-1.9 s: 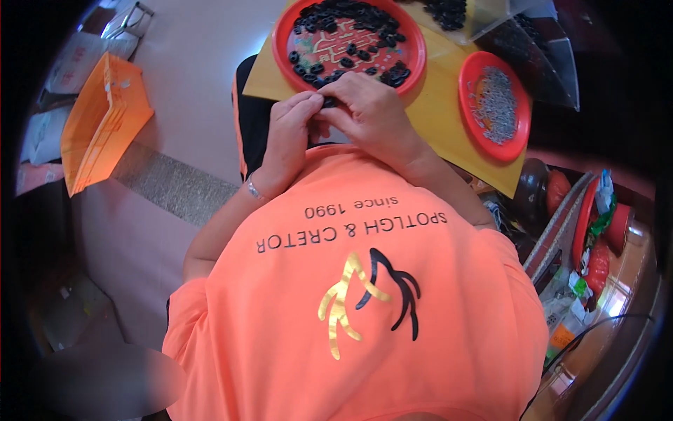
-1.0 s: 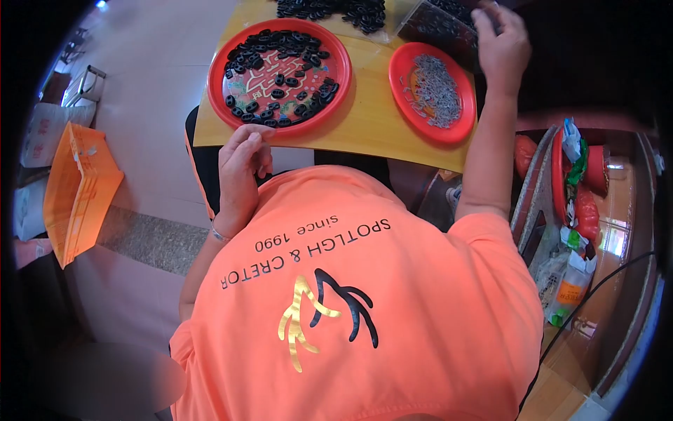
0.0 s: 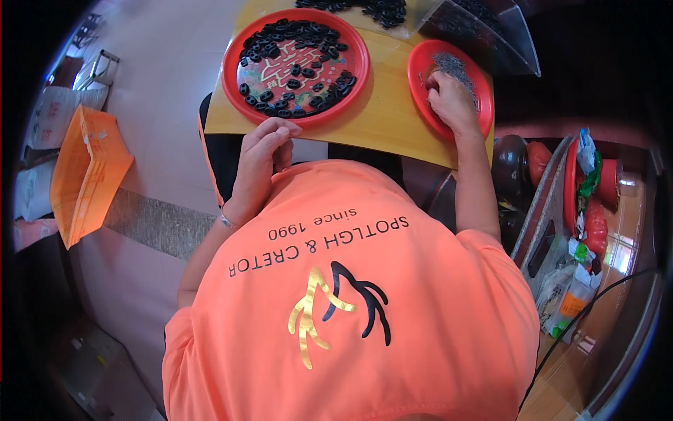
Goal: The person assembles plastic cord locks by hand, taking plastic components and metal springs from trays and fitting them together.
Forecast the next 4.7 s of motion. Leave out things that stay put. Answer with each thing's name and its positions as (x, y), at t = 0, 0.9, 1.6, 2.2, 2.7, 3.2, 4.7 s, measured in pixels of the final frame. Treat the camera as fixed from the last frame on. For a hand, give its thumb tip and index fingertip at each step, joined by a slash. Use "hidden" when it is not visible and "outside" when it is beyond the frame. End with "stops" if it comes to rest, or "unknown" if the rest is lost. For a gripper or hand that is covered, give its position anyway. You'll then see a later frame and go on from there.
black plastic cord lock plunger: hidden hidden (279, 126) (282, 133) (292, 132) (284, 132) (286, 132)
left hand: (283, 128)/(297, 132) (266, 136)/(282, 138) (270, 129)/(280, 133) (276, 134)/(280, 142) (286, 130)/(293, 140) (278, 131)/(282, 139) (281, 130)/(282, 140)
right hand: (435, 87)/(431, 83) (315, 85)/(318, 78) (286, 127)/(284, 120) (417, 75)/(413, 70) (425, 81)/(426, 78) (439, 77)/(438, 73) (428, 78)/(431, 75)

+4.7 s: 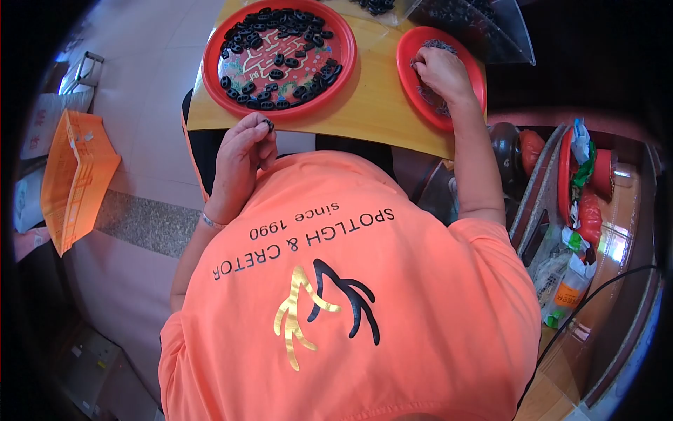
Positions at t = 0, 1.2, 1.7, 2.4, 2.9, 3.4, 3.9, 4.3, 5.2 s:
black plastic cord lock plunger: (268, 125) (265, 124) (259, 109) (262, 117) (265, 124) (228, 136) (224, 138) (226, 122) (254, 88)
black plastic cord lock housing: hidden hidden hidden hidden hidden hidden hidden (233, 109) (261, 75)
small metal spring: hidden hidden (379, 64) (269, 111) (249, 121) (232, 131) (227, 132) hidden hidden
left hand: (263, 124)/(265, 134) (258, 122)/(261, 134) (255, 115)/(258, 121) (259, 120)/(264, 129) (267, 128)/(275, 132) (225, 140)/(235, 144) (219, 141)/(230, 145) (220, 125)/(236, 129) (241, 88)/(244, 101)
right hand: (418, 65)/(421, 62) (436, 64)/(440, 64) (386, 63)/(383, 68) (275, 108)/(272, 106) (272, 121)/(277, 116) (251, 84)/(248, 77) (246, 80)/(240, 70) (236, 103)/(231, 98) (265, 81)/(264, 82)

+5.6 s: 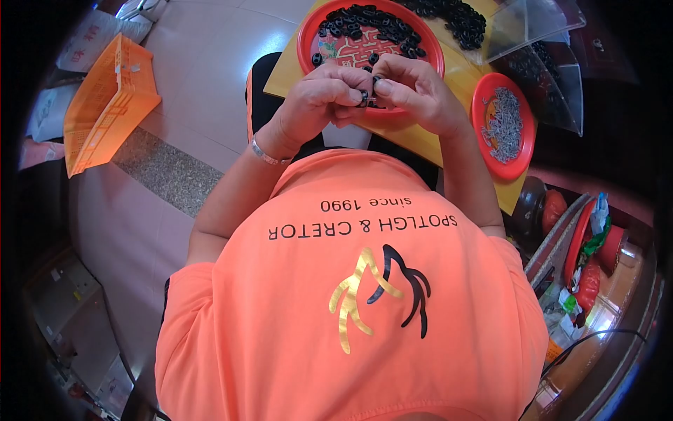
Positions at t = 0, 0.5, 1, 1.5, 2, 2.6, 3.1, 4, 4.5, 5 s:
black plastic cord lock plunger: (364, 97) (365, 97) (350, 78) (357, 68) (307, 74) (313, 81) (333, 84) (316, 84) (329, 91) (330, 93)
black plastic cord lock housing: (375, 81) (371, 72) (378, 60) (368, 71) hidden hidden hidden hidden hidden hidden
black plastic cord lock housing: hidden hidden hidden hidden hidden (354, 59) (356, 77) (341, 71) (340, 78) (334, 84)
left hand: (351, 92)/(355, 105) (355, 93)/(369, 102) (344, 78)/(347, 89) (354, 68)/(356, 78) (300, 74)/(305, 85) (309, 82)/(314, 93) (325, 82)/(334, 95) (310, 85)/(319, 97) (325, 92)/(328, 105) (328, 93)/(333, 105)
right hand: (381, 87)/(375, 92) (379, 75)/(368, 72) (390, 61)/(384, 53) (381, 64)/(373, 57) (354, 69)/(349, 60) (359, 61)/(354, 54) (367, 74)/(349, 62) (351, 73)/(346, 63) (348, 79)/(343, 70) (345, 86)/(339, 77)

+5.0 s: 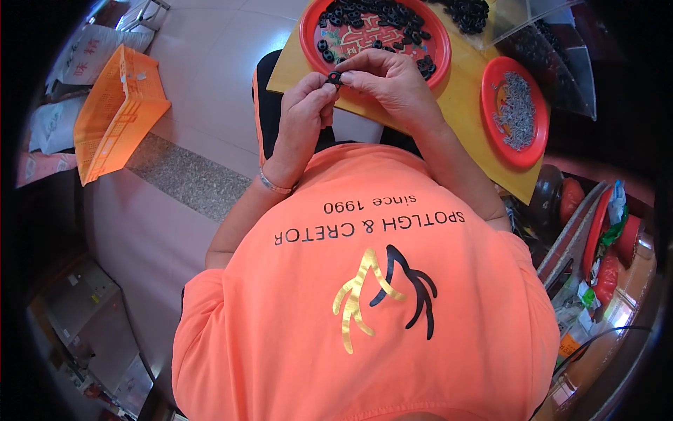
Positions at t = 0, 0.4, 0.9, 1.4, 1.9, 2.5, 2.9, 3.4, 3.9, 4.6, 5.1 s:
black plastic cord lock housing: (334, 77) (337, 80) (343, 88) (341, 93) hidden hidden hidden hidden hidden hidden hidden
left hand: (329, 86)/(335, 98) (326, 86)/(336, 95) (327, 84)/(346, 91) (320, 88)/(345, 94) (341, 79)/(366, 88) (357, 91)/(372, 98) (365, 92)/(378, 103) (365, 95)/(376, 104) (353, 96)/(367, 105) (332, 94)/(347, 102) (331, 99)/(348, 106)
right hand: (346, 77)/(339, 69) (338, 96)/(338, 76) (343, 101)/(342, 78) (338, 102)/(336, 87) (383, 87)/(389, 67) (519, 93)/(516, 87) (504, 118)/(505, 109) (507, 116)/(508, 118) (425, 54)/(418, 46) (379, 61)/(373, 50) (335, 58)/(339, 49)

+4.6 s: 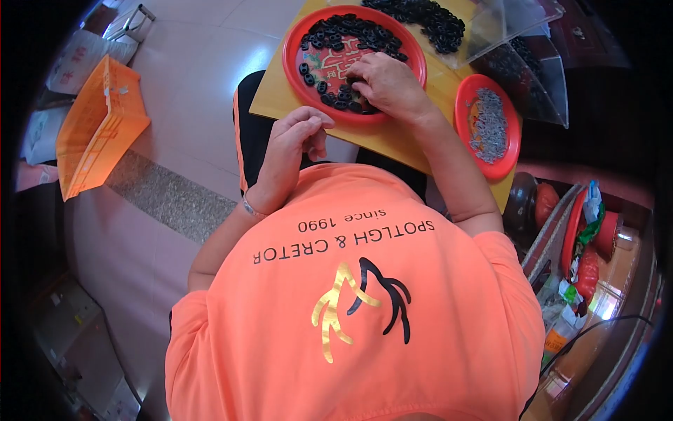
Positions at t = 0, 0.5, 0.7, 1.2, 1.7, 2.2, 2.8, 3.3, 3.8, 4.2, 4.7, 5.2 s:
black plastic cord lock plunger: hidden hidden hidden hidden hidden (367, 125) (370, 136) (369, 137) (467, 132) (492, 132) (513, 133) (486, 121)
small metal spring: hidden hidden hidden hidden hidden hidden hidden hidden hidden hidden (512, 134) (492, 121)
left hand: (314, 119)/(328, 126) (313, 124)/(329, 130) (306, 125)/(322, 131) (310, 126)/(325, 132) (339, 104)/(353, 117) (366, 122)/(365, 131) (367, 132)/(367, 139) (366, 134)/(363, 143) (467, 138)/(462, 133) (512, 149)/(513, 146) (511, 126)/(506, 132) (513, 119)/(509, 117)
right hand: (358, 85)/(353, 74) (317, 82)/(320, 73) (339, 87)/(336, 79) (341, 83)/(338, 78) (363, 114)/(362, 108) (413, 132)/(414, 126) (484, 143)/(483, 141) (500, 128)/(495, 130) (510, 128)/(502, 143) (517, 136)/(504, 143) (514, 136)/(508, 136) (526, 139)/(517, 146)

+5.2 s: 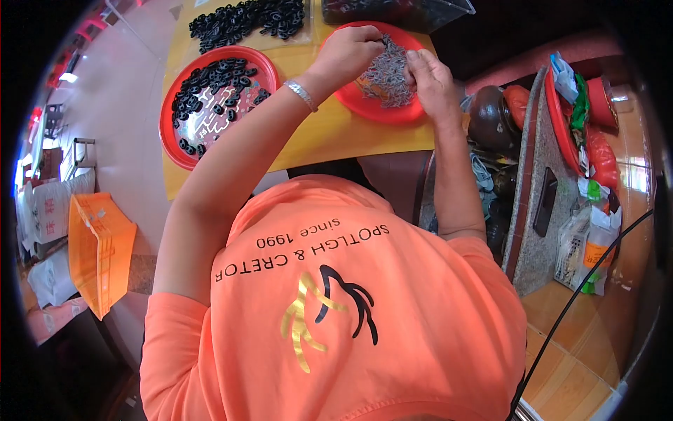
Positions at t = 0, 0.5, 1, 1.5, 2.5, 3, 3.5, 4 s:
black plastic cord lock plunger: (336, 75) (270, 102) (223, 149) (221, 154) (172, 199) (178, 181) (186, 184) (190, 181)
black plastic cord lock housing: hidden hidden hidden hidden hidden (187, 178) (194, 163) (192, 164)
small metal spring: (345, 68) (280, 87) (230, 137) hidden hidden hidden hidden hidden
left hand: (381, 45)/(380, 46) (265, 106)/(272, 110) (220, 151)/(229, 154) (223, 157)/(230, 161) (169, 205)/(179, 203) (170, 186)/(183, 187) (177, 187)/(190, 189) (185, 186)/(195, 188)
right hand: (408, 55)/(406, 69) (286, 83)/(283, 85) (232, 131)/(235, 130) (221, 150)/(232, 143) (191, 145)/(186, 138) (192, 179)/(184, 174) (194, 159)/(189, 153) (196, 161)/(187, 154)

